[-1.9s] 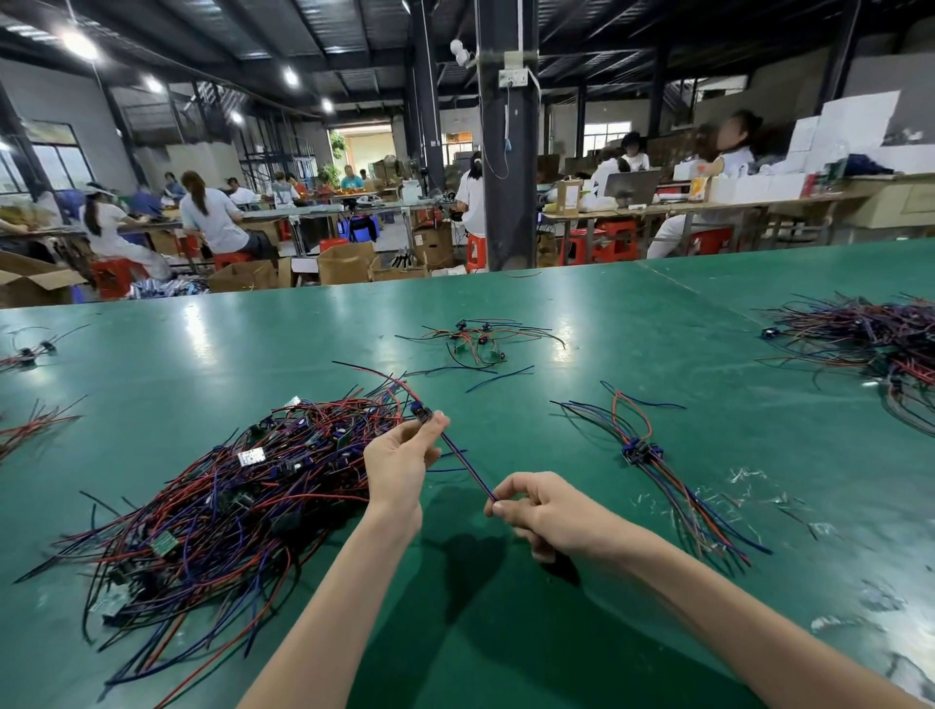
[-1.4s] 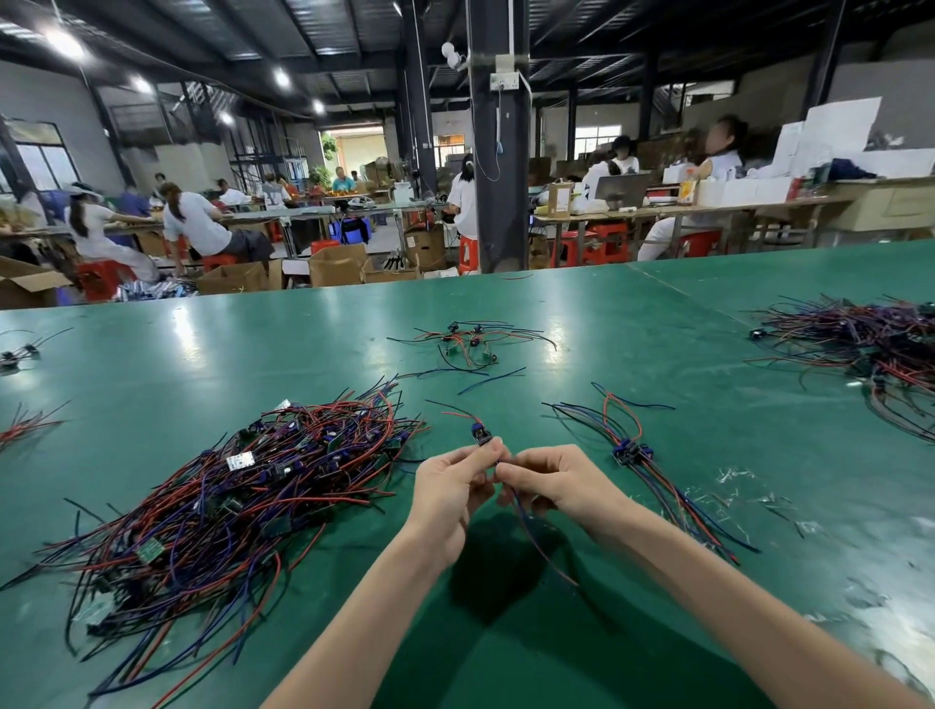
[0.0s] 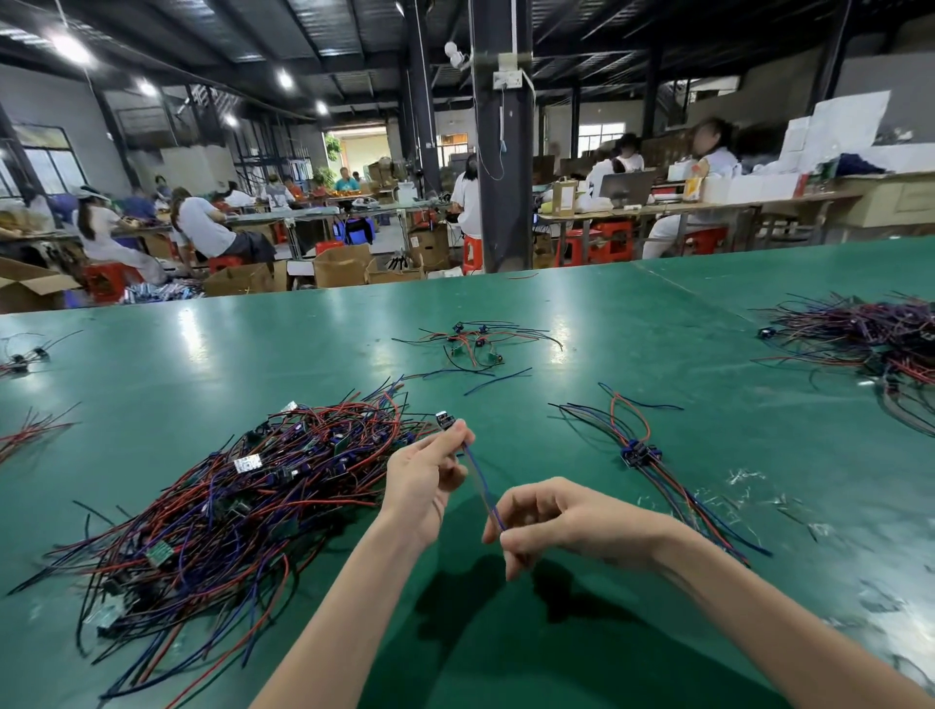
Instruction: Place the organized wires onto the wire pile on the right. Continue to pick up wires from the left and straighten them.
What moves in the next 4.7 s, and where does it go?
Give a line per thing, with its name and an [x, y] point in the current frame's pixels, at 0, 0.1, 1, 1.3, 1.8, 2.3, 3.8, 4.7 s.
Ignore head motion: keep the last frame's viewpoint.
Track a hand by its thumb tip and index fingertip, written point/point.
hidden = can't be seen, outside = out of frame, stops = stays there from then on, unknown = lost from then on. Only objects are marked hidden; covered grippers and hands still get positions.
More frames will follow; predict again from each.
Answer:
small circuit module with red, black and blue wires: [446, 421] [467, 428] [429, 419] [487, 434] [601, 360] [643, 451] hidden hidden
left hand: [465, 427]/[470, 436] [487, 433]/[491, 446] [450, 422]/[453, 428] [511, 445]/[515, 459] [521, 451]/[533, 457] [516, 461]/[540, 471] [333, 364]/[329, 368] [517, 509]/[526, 469]
right hand: [496, 540]/[488, 539] [495, 504]/[490, 522] [489, 554]/[497, 565] [505, 471]/[509, 492] [598, 396]/[598, 404] [684, 473]/[693, 483] [576, 509]/[547, 495] [521, 468]/[514, 479]

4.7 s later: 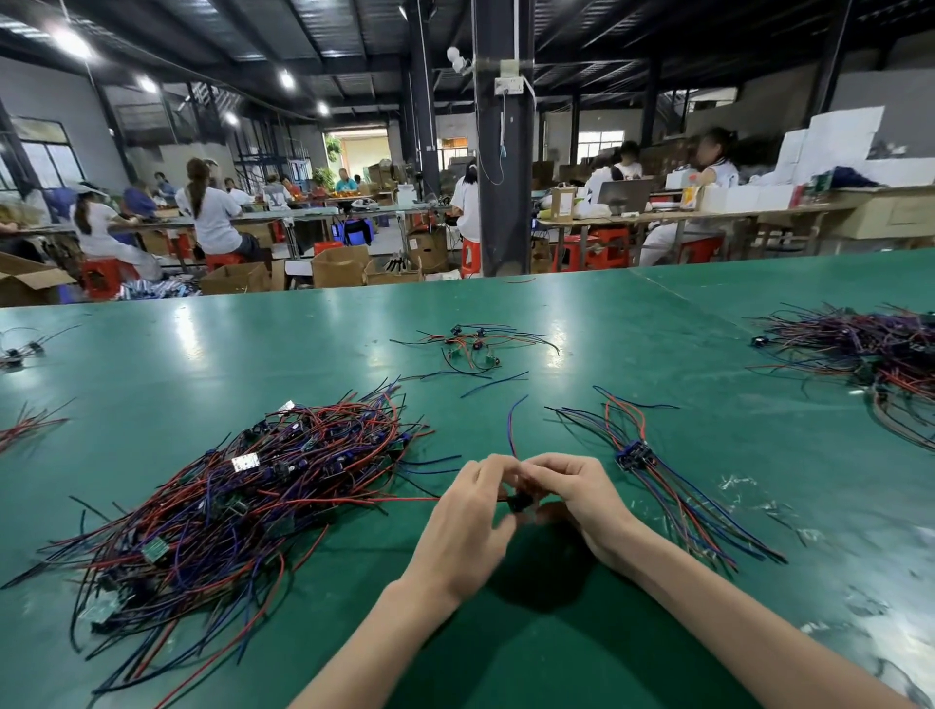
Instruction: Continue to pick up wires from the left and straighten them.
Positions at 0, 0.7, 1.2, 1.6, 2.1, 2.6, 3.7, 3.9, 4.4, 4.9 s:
small circuit module with red, black and blue wires: [519, 500] [527, 483] [528, 500] [531, 502] [527, 500] [525, 503] [531, 520] [530, 526] [523, 521] [523, 528]
left hand: [513, 511]/[522, 472] [501, 503]/[508, 498] [529, 503]/[534, 510] [527, 507]/[532, 510] [525, 503]/[533, 504] [528, 493]/[539, 501] [533, 501]/[544, 510] [534, 507]/[543, 511] [528, 502]/[527, 508] [534, 513]/[535, 518]
right hand: [517, 470]/[511, 482] [526, 465]/[527, 462] [515, 479]/[507, 475] [522, 477]/[526, 483] [519, 483]/[516, 464] [520, 484]/[511, 482] [512, 484]/[506, 490] [510, 488]/[505, 486] [507, 483]/[512, 488] [534, 442]/[545, 447]

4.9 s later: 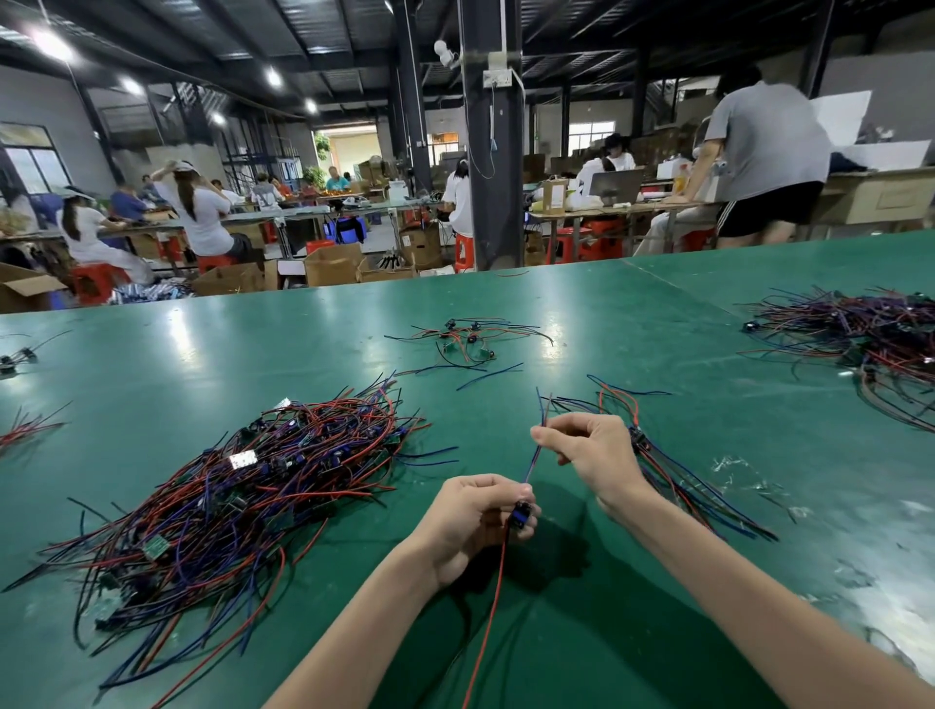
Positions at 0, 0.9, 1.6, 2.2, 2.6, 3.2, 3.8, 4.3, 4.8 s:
small circuit module with red, black and blue wires: [519, 515] [516, 506] [527, 528] [515, 506] [519, 517] [529, 530] [514, 510] [523, 524] [531, 532]
left hand: [529, 500]/[530, 505] [522, 487]/[524, 492] [539, 509]/[528, 520] [524, 485]/[524, 494] [528, 498]/[527, 507] [550, 512]/[536, 522] [518, 489]/[522, 495] [532, 508]/[530, 515] [544, 512]/[541, 524]
right hand: [528, 431]/[539, 436] [498, 458]/[493, 481] [541, 423]/[555, 434] [511, 437]/[501, 467] [508, 446]/[526, 456] [554, 412]/[566, 426] [496, 467]/[506, 480] [528, 439]/[541, 448] [554, 420]/[558, 434]

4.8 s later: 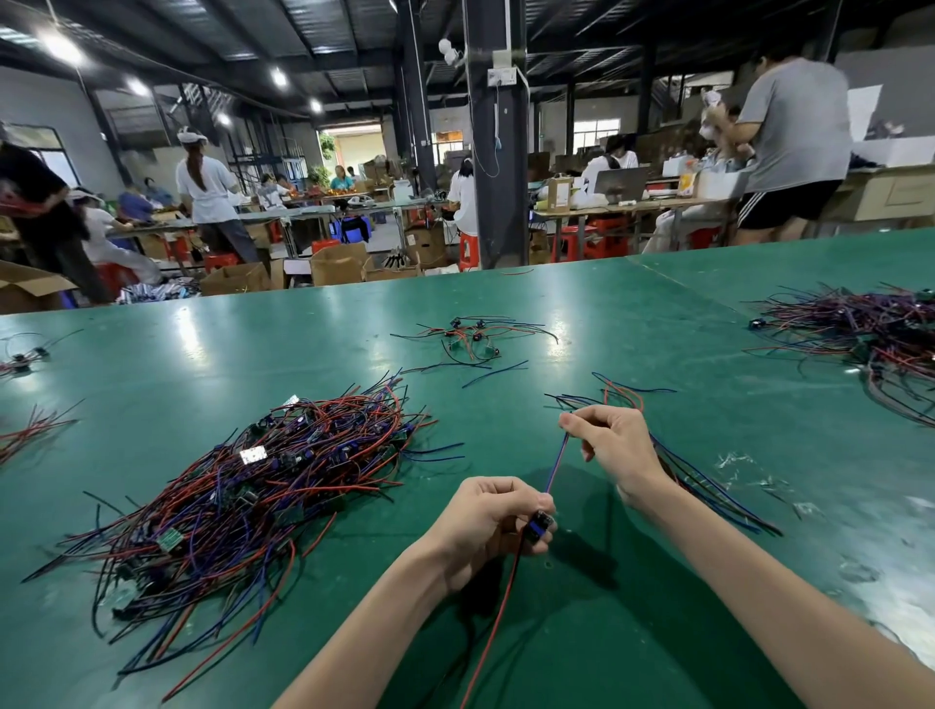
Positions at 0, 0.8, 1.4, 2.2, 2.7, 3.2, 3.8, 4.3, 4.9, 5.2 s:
small circuit module with red, black and blue wires: [536, 526] [539, 531] [538, 534] [543, 539] [542, 540] [540, 541] [536, 531] [536, 523] [485, 465] [490, 459]
left hand: [549, 506]/[545, 518] [547, 514]/[551, 525] [550, 517]/[551, 525] [556, 521]/[548, 531] [558, 523]/[552, 532] [554, 524]/[550, 532] [551, 512]/[549, 521] [550, 502]/[544, 514] [483, 441]/[481, 448] [480, 441]/[490, 444]
right hand: [558, 416]/[563, 430] [564, 419]/[556, 426] [561, 417]/[563, 426] [558, 408]/[577, 421] [564, 411]/[559, 419] [567, 412]/[554, 420] [583, 394]/[569, 399] [576, 401]/[572, 404] [499, 469]/[492, 484] [488, 480]/[484, 484]

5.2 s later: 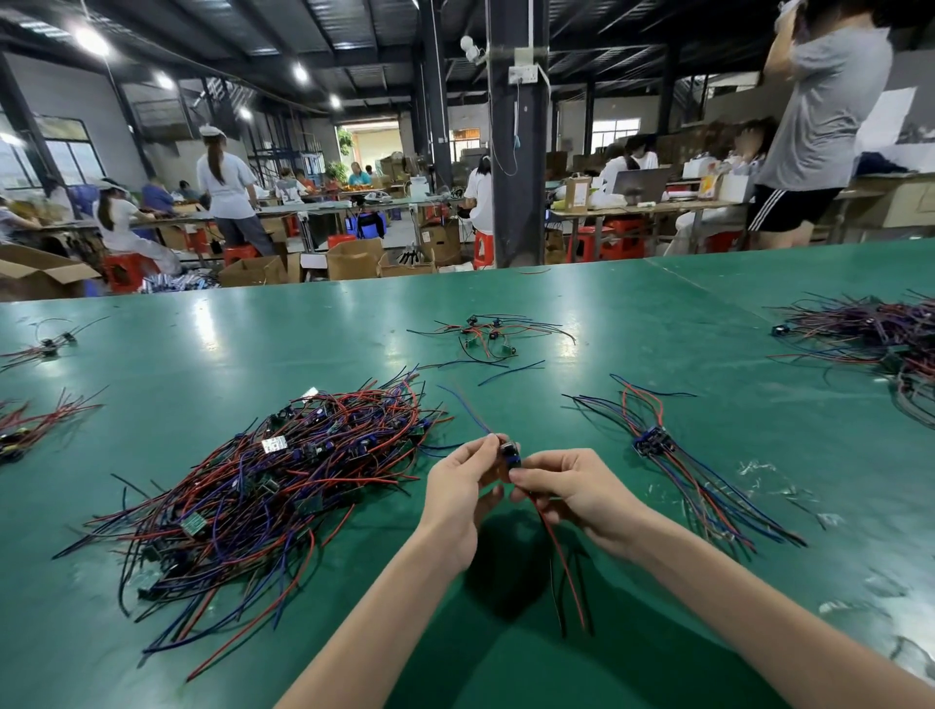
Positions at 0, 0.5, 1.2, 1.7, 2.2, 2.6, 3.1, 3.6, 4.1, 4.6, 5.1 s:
small circuit module with red, black and blue wires: [510, 456] [504, 442] [506, 438] [453, 412] [451, 416] [452, 422] [456, 422] [455, 416] [461, 410] [511, 430] [651, 357]
left hand: [500, 438]/[510, 442] [512, 449]/[523, 452] [525, 456]/[525, 461] [470, 426]/[467, 427] [468, 428]/[465, 432] [470, 433]/[469, 437] [473, 436]/[471, 439] [472, 431]/[472, 432] [475, 427]/[479, 427] [526, 449]/[534, 451] [532, 446]/[550, 459]
right hand: [507, 478]/[503, 481] [510, 486]/[502, 487] [511, 483]/[510, 489] [479, 522]/[491, 529] [468, 524]/[472, 530] [473, 523]/[462, 526] [473, 526]/[457, 529] [482, 537]/[469, 533] [515, 520]/[510, 530] [519, 471]/[524, 478] [652, 398]/[655, 410]

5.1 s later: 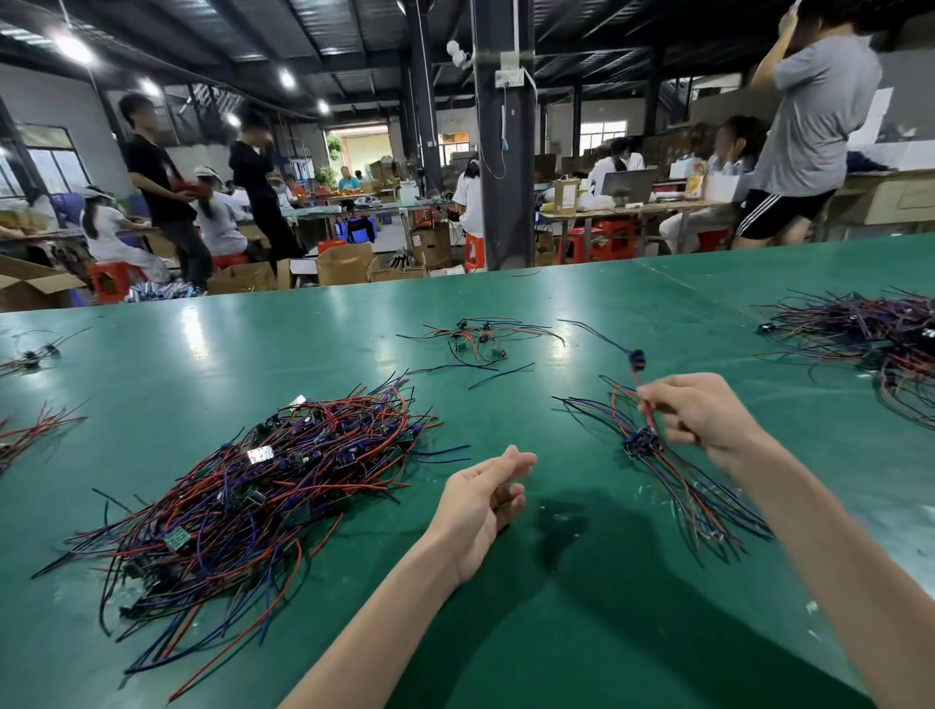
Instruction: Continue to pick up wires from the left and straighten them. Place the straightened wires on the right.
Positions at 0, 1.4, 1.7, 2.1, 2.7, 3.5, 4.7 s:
small circuit module with red, black and blue wires: [637, 360] [675, 443] stops
small circuit module with red, black and blue wires: hidden hidden hidden [304, 418] [404, 397] [532, 457] [518, 500]
left hand: [520, 451]/[538, 464] [315, 454]/[311, 439] [318, 424]/[313, 422] [312, 410]/[298, 428] [426, 391]/[421, 388] [540, 478]/[536, 484] [507, 462]/[512, 457]
right hand: [639, 400]/[642, 412] [537, 469]/[545, 475] [537, 469]/[545, 474] [538, 470]/[544, 476] [530, 466]/[534, 474] [526, 440]/[525, 454] [502, 485]/[492, 495]

